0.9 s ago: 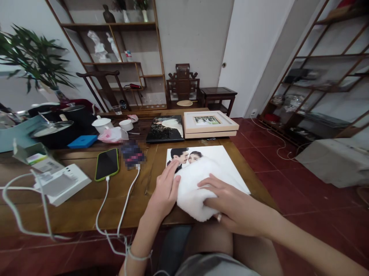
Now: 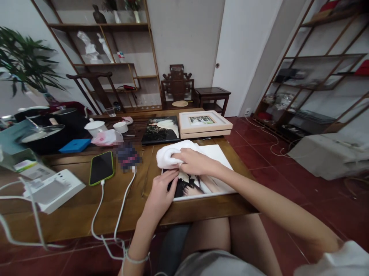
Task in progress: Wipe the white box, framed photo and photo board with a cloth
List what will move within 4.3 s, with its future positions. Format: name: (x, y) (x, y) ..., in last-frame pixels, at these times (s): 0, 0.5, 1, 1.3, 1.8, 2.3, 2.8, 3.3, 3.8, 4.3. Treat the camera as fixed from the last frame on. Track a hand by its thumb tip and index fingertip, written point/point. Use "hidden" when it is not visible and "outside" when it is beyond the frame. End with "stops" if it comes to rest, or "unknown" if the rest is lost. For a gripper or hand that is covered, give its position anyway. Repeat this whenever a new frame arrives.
white fluffy cloth: (176, 154) (218, 149) (222, 179) (213, 146) (218, 187) (214, 149) (217, 180) (206, 148) (220, 175) (208, 154)
right hand: (181, 164)/(175, 166) (229, 160)/(220, 160) (238, 198)/(225, 199) (216, 155)/(207, 153) (233, 214)/(212, 211) (218, 155)/(209, 155) (227, 205)/(209, 199) (212, 159)/(201, 156) (234, 196)/(219, 193) (212, 168)/(200, 163)

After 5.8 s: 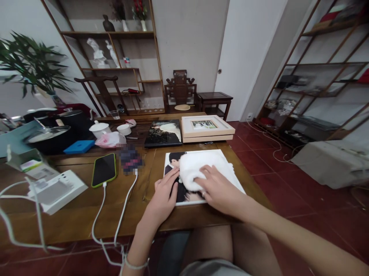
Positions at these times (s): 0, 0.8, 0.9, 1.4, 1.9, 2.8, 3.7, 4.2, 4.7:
white fluffy cloth: (203, 169) (211, 154) (204, 158) (205, 185) (182, 154) (225, 174) (221, 164) (218, 162) (223, 173)
right hand: (205, 189)/(194, 186) (210, 166)/(200, 163) (203, 173)/(193, 169) (215, 209)/(202, 208) (183, 168)/(177, 168) (234, 193)/(220, 192) (231, 182)/(217, 178) (228, 174)/(216, 172) (235, 192)/(220, 191)

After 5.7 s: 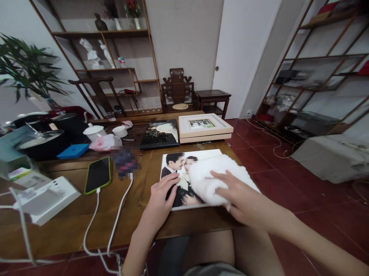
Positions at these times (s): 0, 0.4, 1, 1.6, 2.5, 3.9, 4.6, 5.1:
white fluffy cloth: (218, 179) (209, 168) (220, 190) (204, 151) (203, 161) (193, 182) (198, 157) (193, 155)
left hand: (176, 186)/(183, 182) (176, 186)/(183, 182) (177, 186)/(183, 182) (177, 186)/(183, 179) (176, 186)/(182, 179) (169, 183)/(172, 166) (176, 186)/(183, 177) (176, 187)/(184, 179)
right hand: (232, 204)/(213, 201) (221, 187)/(205, 185) (237, 220)/(214, 218) (206, 162)/(193, 159) (201, 176)/(193, 173) (198, 209)/(184, 207) (199, 167)/(190, 167) (197, 167)/(189, 166)

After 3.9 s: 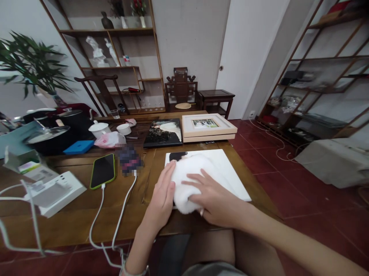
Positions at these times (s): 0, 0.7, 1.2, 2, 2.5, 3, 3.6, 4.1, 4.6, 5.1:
white fluffy cloth: (196, 181) (202, 156) (196, 154) (228, 188) (218, 152) (230, 193) (217, 167) (212, 163) (217, 183) (207, 160)
left hand: (173, 181)/(176, 164) (179, 184)/(186, 176) (179, 185)/(187, 178) (180, 185)/(187, 177) (180, 185)/(188, 180) stops
right hand: (200, 208)/(187, 205) (202, 167)/(193, 166) (200, 166)/(192, 165) (250, 212)/(231, 207) (221, 162)/(214, 160) (245, 224)/(228, 220) (224, 186)/(210, 181) (216, 179)/(203, 175) (223, 208)/(206, 202) (208, 173)/(198, 170)

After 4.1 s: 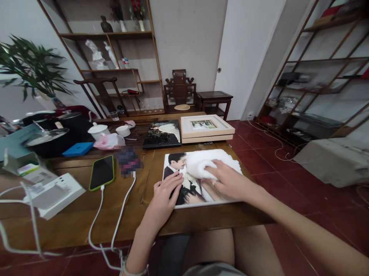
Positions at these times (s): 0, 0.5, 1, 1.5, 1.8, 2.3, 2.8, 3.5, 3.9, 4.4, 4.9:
white fluffy cloth: (210, 163) (215, 183) (205, 160) (211, 177) (220, 188) (191, 152) (194, 177) (220, 156) (221, 173) (215, 156) (227, 195)
left hand: (179, 186)/(187, 182) (179, 186)/(187, 181) (179, 186)/(188, 182) (179, 186)/(187, 181) (179, 186)/(187, 181) (174, 184)/(175, 165) (189, 197)/(171, 164) (180, 187)/(184, 178) stops
right hand: (214, 179)/(201, 175) (220, 207)/(204, 202) (206, 173)/(196, 170) (212, 199)/(199, 193) (231, 213)/(211, 209) (190, 165)/(181, 162) (201, 199)/(189, 199) (230, 166)/(220, 163) (226, 193)/(212, 188) (220, 170)/(208, 165) (240, 224)/(217, 217)

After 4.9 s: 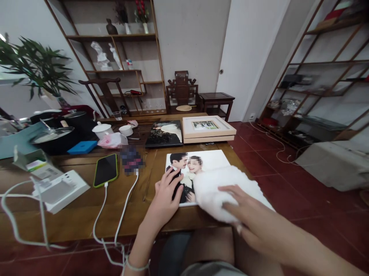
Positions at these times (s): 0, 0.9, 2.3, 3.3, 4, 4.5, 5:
white fluffy cloth: (228, 194) (210, 166) (216, 178) (218, 191) (183, 153) (218, 151) (229, 198)
left hand: (181, 186)/(185, 177) (179, 184)/(185, 178) (174, 183)/(180, 171) (177, 181)/(179, 169) (178, 182)/(182, 174) stops
right hand: (240, 221)/(218, 215) (212, 183)/(201, 179) (222, 198)/(207, 191) (236, 221)/(218, 218) (179, 166)/(173, 166) (219, 160)/(211, 156) (247, 235)/(225, 225)

